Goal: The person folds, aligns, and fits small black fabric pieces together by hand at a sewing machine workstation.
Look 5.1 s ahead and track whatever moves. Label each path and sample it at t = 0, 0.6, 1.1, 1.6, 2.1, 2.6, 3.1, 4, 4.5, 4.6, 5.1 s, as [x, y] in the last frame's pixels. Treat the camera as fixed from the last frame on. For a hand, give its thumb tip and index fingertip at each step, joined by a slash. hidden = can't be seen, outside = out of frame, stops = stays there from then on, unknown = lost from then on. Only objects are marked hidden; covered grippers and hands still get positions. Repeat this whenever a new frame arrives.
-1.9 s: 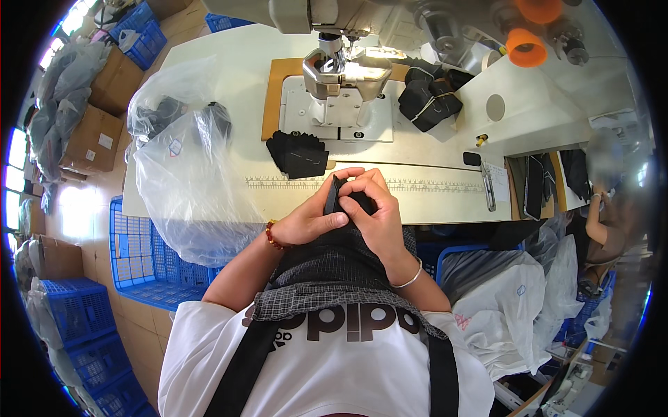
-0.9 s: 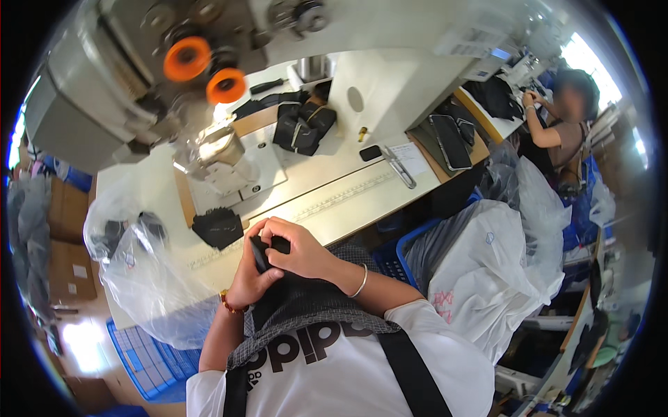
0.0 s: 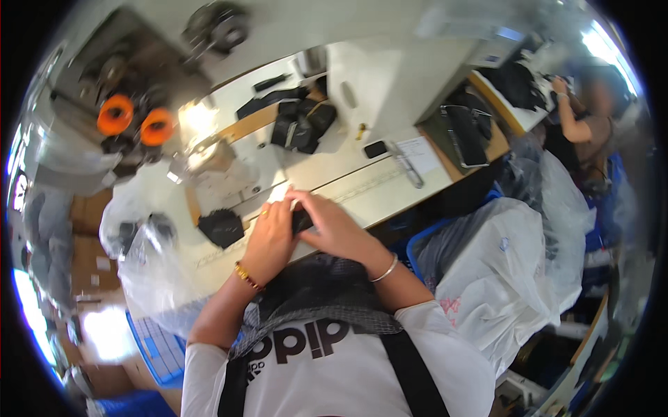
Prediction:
stack of black fabric pieces: [300, 220] [310, 224] [299, 226] [300, 229] [298, 225] [301, 228] [293, 237] [303, 236] [289, 231] [287, 232] [316, 276]
left hand: [294, 237]/[291, 196] [314, 241]/[297, 185] [299, 240]/[295, 212] [293, 241]/[294, 209] [297, 237]/[299, 200] [286, 238]/[294, 214] [294, 244]/[291, 229] [302, 246]/[299, 230] [288, 237]/[287, 221] [285, 238]/[287, 223] [307, 288]/[325, 270]
right hand: [300, 236]/[290, 195] [310, 232]/[302, 214] [311, 236]/[297, 214] [311, 239]/[302, 213] [310, 232]/[302, 212] [312, 238]/[317, 224] [389, 193]/[393, 184] [393, 195]/[392, 183] [406, 203]/[405, 201] [409, 201]/[405, 199] [338, 276]/[333, 274]

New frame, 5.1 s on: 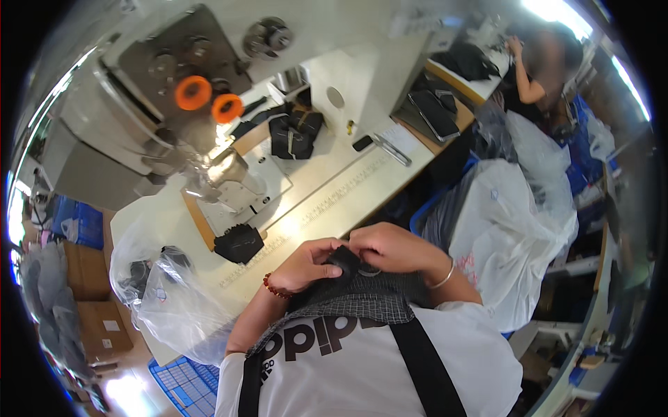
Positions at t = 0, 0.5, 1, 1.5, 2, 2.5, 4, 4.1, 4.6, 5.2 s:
stack of black fabric pieces: [343, 262] [267, 261] [260, 224] [255, 214] [285, 221] [303, 224] hidden hidden hidden hidden
fanned pile of black fabric pieces: [239, 244] [239, 244] [239, 244] [239, 244] [239, 244] [239, 244] [255, 252] [253, 256] [256, 249] [260, 246]
rubber band: [367, 272] [305, 235] [278, 225] [264, 223] [291, 225] [305, 221] hidden hidden hidden hidden
left hand: [338, 274]/[349, 254] [269, 273]/[268, 251] [258, 231]/[264, 216] [245, 220]/[251, 208] [289, 236]/[279, 224] [303, 231]/[296, 210] [259, 262]/[243, 248] [260, 261]/[240, 246] [259, 255]/[240, 234] [262, 331]/[243, 334]
right hand: [363, 256]/[358, 256] [340, 185]/[330, 199] [327, 215]/[312, 205] [320, 228]/[308, 223] [306, 249]/[276, 230] [317, 229]/[301, 212] [267, 244]/[248, 238] [268, 244]/[249, 240] stops

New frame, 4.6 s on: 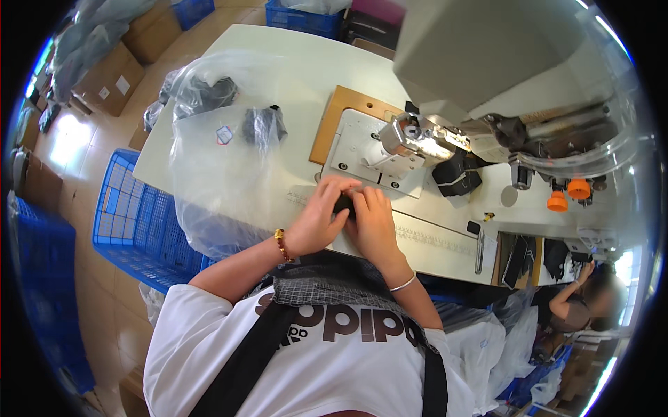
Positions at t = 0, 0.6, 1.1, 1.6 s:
fanned pile of black fabric pieces: [344, 204] [325, 214] [327, 223] [259, 308]
left hand: [342, 211]/[355, 184] [264, 259]/[250, 247] [225, 244]/[227, 234] [232, 243]/[234, 237]
right hand: [347, 215]/[350, 196] [348, 212]/[349, 193] [340, 208]/[346, 189] [275, 298]/[266, 280]

